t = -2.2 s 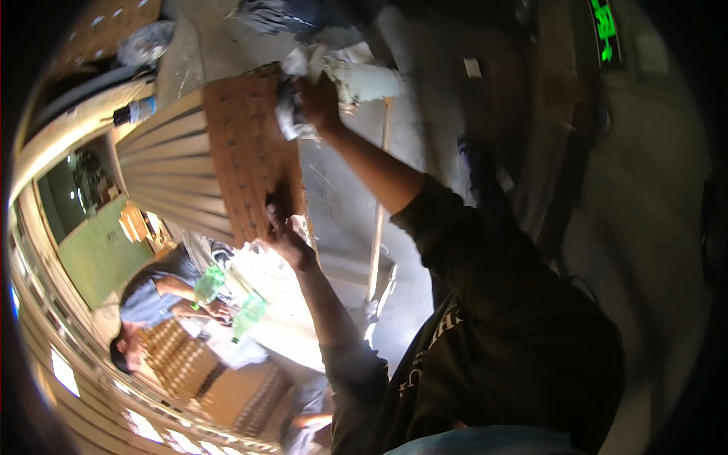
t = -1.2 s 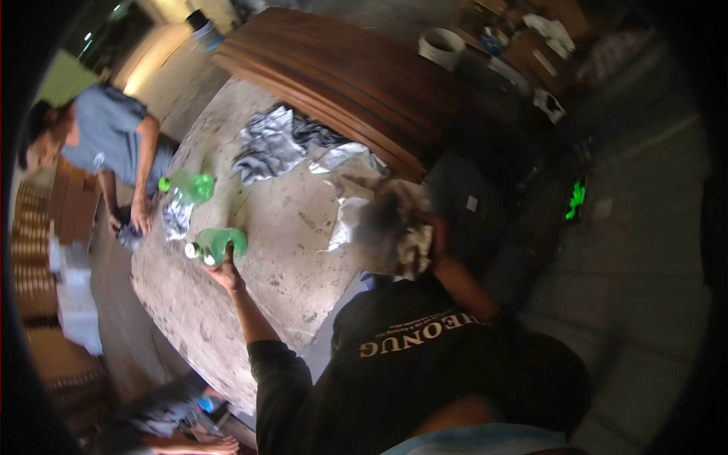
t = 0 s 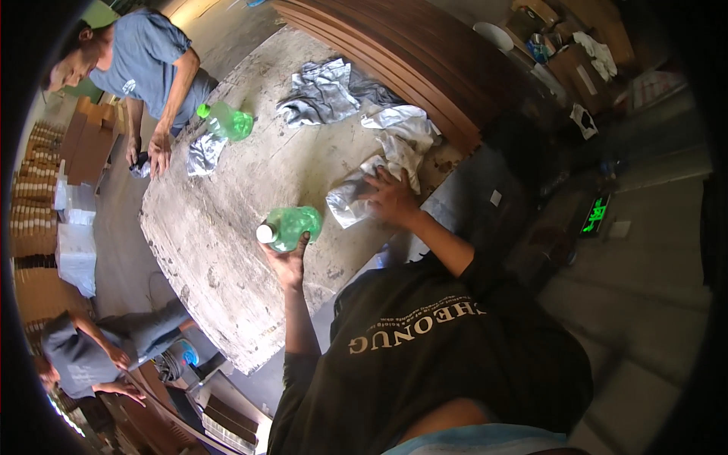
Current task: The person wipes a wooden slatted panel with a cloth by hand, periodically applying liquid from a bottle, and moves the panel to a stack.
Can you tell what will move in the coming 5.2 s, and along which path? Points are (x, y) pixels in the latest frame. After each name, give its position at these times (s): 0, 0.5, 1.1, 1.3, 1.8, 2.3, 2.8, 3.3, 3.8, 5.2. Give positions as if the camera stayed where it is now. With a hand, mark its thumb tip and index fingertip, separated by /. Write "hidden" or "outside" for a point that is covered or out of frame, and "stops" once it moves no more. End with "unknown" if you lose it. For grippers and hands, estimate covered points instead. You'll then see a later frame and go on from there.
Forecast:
green bottle with white cap: (291, 227) (312, 248) (314, 259) (312, 254) (266, 172) (296, 170) stops
stained white cloth: (355, 196) (357, 207) (369, 208) (377, 199) (498, 203) (541, 152) (513, 117) (532, 116) (513, 110) (407, 202)
left hand: (306, 233)/(269, 221) (322, 254)/(288, 219) (322, 274)/(302, 233) (319, 271)/(300, 229) (248, 172)/(239, 164) (380, 124)/(367, 121) (474, 83)/(474, 63) (480, 84)/(477, 63) (475, 85)/(471, 61) (335, 353)/(329, 348)
right hand: (368, 207)/(364, 196) (379, 172)/(362, 182) (352, 229)/(349, 199) (363, 215)/(357, 187) (514, 201)/(500, 185) (522, 144)/(513, 140) (488, 106)/(504, 115) (506, 110)/(522, 113) (492, 104)/(499, 102) (416, 144)/(392, 144)

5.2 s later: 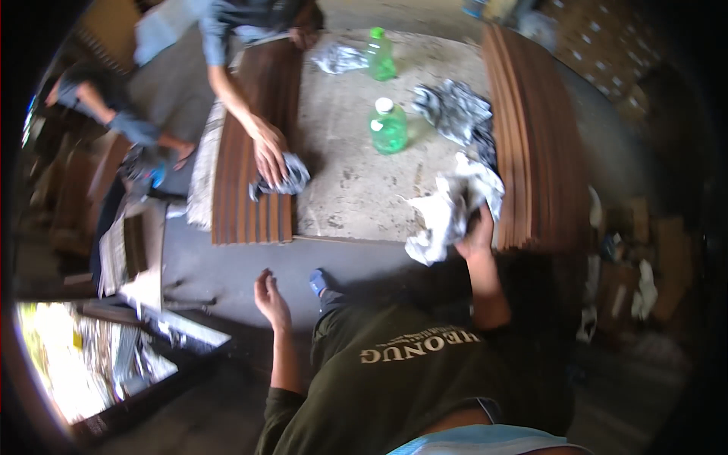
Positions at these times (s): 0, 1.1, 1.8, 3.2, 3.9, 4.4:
stained white cloth: (441, 222) (408, 171) stops
gray mottled cloth: (449, 111) (449, 111) (458, 91) (270, 191) (249, 195) (279, 179)
left hand: (271, 277)/(270, 270) (354, 203)/(357, 197) (337, 185)/(337, 175) (249, 193)/(248, 183) (187, 205)/(188, 212) (270, 182)/(261, 172)
right hand: (481, 197)/(466, 181) (465, 147)/(472, 141) (496, 80)/(482, 81) (297, 166)/(301, 142) (293, 145)/(294, 133) (313, 145)/(296, 151)

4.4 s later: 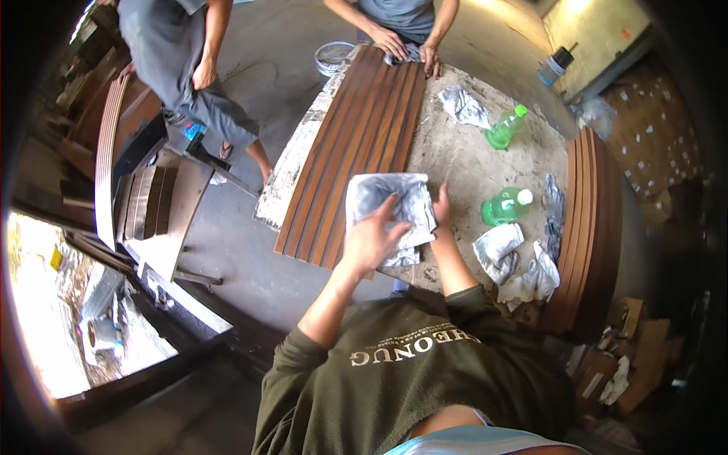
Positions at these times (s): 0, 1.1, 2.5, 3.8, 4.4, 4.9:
gray mottled cloth: (390, 214) (372, 237) (314, 250) (402, 111) (324, 172) (355, 103)
left hand: (393, 220)/(379, 201) (366, 213)/(364, 195) (274, 239)/(282, 239) (276, 249)/(281, 244) (279, 248)/(285, 245) (279, 249)/(287, 247)
right hand: (429, 190)/(404, 185) (395, 241)/(384, 236) (317, 265)/(298, 234) (385, 120)/(392, 99) (319, 187)/(309, 164) (339, 113)/(343, 89)

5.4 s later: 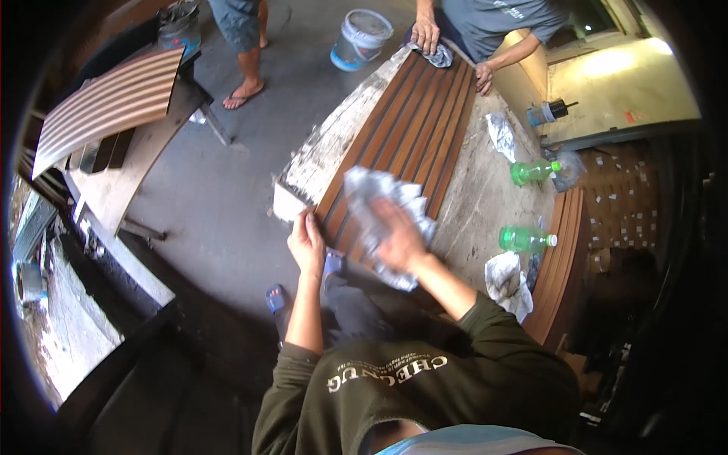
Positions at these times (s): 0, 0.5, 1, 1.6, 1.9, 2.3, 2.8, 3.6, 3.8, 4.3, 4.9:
gray mottled cloth: (387, 223) (371, 252) (370, 250) (407, 234) (366, 247) (360, 242) (384, 235) (411, 231) (427, 222) (380, 216) (391, 274)
left hand: (308, 216)/(310, 208) (363, 150)/(355, 125) (359, 151)/(353, 127) (356, 152)/(352, 128) (351, 148)/(350, 129) (352, 149)/(349, 130) (347, 150)/(343, 131) (346, 143)/(343, 124) unknown
right hand: (385, 237)/(382, 200) (366, 277)/(349, 247) (359, 279)/(336, 258) (394, 246)/(381, 221) (343, 268)/(333, 237) (345, 265)/(325, 239) (366, 247)/(363, 215) (392, 232)/(411, 203) (412, 219)/(427, 192) (350, 225)/(367, 188) (413, 266)/(412, 249)

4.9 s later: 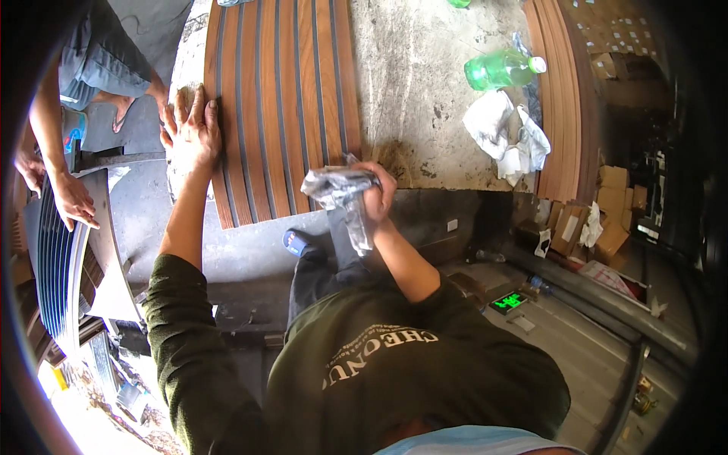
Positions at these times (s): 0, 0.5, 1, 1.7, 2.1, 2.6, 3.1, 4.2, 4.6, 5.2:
gray mottled cloth: (342, 199) (330, 194) (328, 199) (287, 115) (305, 32) (252, 47) (254, 2) (268, 16) outside (290, 103)
left hand: (213, 103)/(198, 86) (210, 103)/(197, 86) (212, 99)/(199, 82) (226, 99)/(198, 84) (243, 121)/(211, 99) (243, 120)/(210, 101) (250, 120)/(217, 98) (252, 126)/(221, 104) (253, 120)/(221, 99) (240, 198)/(211, 191)
right hand: (364, 176)/(352, 157) (330, 179)/(316, 166) (339, 183)/(324, 172) (287, 101)/(278, 88) (293, 17)/(296, 2) (220, 55)/(223, 39) (227, 1)/outside (246, 10)/outside outside (257, 102)/(257, 82)

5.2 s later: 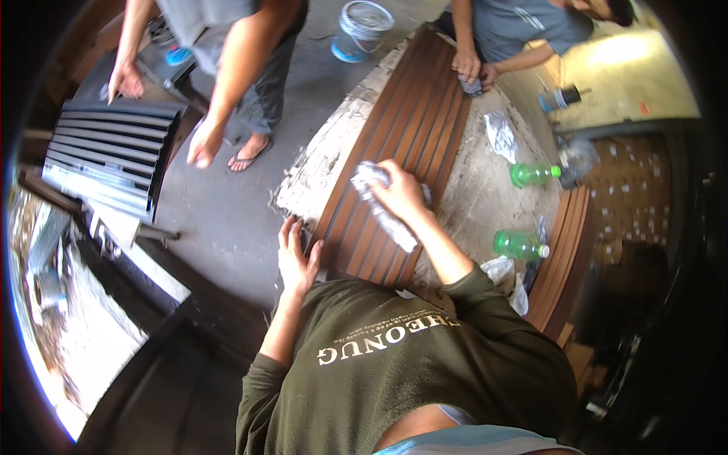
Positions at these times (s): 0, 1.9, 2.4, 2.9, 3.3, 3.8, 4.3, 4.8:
gray mottled cloth: (387, 202) (377, 245) (348, 239) (338, 259) (367, 198) (386, 161) (387, 154) (400, 131)
left hand: (314, 240)/(298, 220) (363, 259)/(354, 254) (363, 255)/(365, 257) (361, 273)/(370, 259) (362, 275)/(362, 270) (355, 263)/(353, 262) (325, 196)/(306, 170) (328, 181)/(312, 156)
right hand: (368, 187)/(373, 173) (355, 236)/(356, 220) (332, 219)/(339, 203) (330, 238)/(336, 220) (355, 173)/(361, 159) (374, 136)/(385, 127) (371, 137)/(377, 129) (382, 120)/(389, 116)

